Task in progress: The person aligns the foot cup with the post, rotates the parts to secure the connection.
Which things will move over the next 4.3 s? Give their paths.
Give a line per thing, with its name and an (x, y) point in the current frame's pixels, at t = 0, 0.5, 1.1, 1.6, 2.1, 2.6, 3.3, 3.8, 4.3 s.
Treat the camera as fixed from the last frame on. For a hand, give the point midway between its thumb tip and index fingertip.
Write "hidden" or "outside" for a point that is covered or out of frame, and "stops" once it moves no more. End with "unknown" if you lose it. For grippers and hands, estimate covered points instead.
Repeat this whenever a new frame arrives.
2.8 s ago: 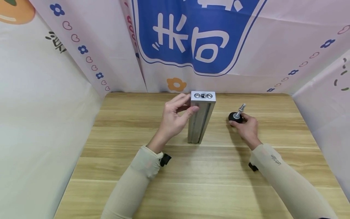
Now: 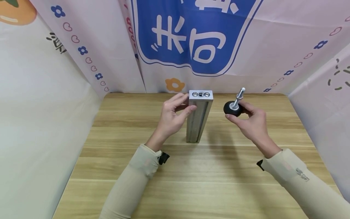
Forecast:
black foot cup with threaded metal stem: (234, 106) (237, 103) (238, 100) (238, 98) (238, 96) (240, 94) (241, 91) (241, 89) (242, 86)
right hand: (225, 108) (228, 105) (229, 101) (230, 100) (229, 98) (232, 98) (235, 95) (237, 91) (239, 87)

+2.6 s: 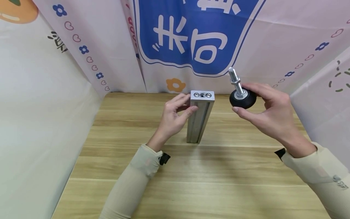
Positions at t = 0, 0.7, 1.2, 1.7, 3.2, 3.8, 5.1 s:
black foot cup with threaded metal stem: (241, 95) (243, 92) (243, 90) (244, 87) (234, 77) (221, 71) (210, 65)
right hand: (233, 99) (236, 96) (238, 92) (241, 88) (232, 77) (215, 71) (203, 67)

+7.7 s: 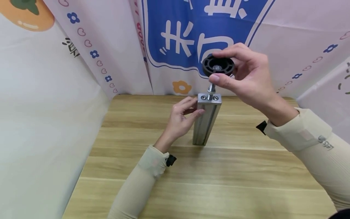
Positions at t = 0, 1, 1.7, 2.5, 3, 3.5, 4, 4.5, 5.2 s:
right hand: (207, 67) (211, 67) (209, 65) (210, 65) (213, 66) (210, 64) (206, 68) (216, 66) (210, 64)

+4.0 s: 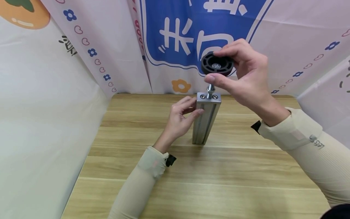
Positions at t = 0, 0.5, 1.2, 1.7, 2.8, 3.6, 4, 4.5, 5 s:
right hand: (206, 66) (216, 64) (210, 62) (208, 64) (208, 63) (214, 62) (213, 61) (206, 65) (216, 63)

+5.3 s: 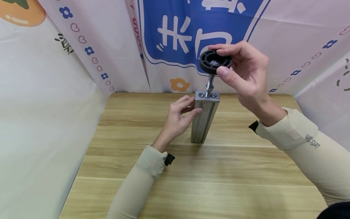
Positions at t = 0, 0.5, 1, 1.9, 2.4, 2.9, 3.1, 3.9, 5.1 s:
right hand: (214, 62) (213, 60) (204, 61) (212, 60) (204, 62) (216, 57) (214, 57) (205, 58) (212, 58)

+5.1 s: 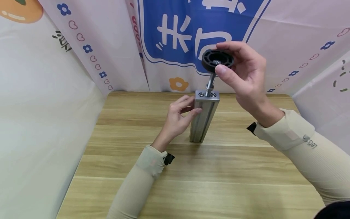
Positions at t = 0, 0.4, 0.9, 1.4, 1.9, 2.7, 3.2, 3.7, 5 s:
right hand: (213, 58) (205, 61) (214, 60) (215, 57) (205, 61) (212, 60) (205, 62) (208, 60) (211, 60)

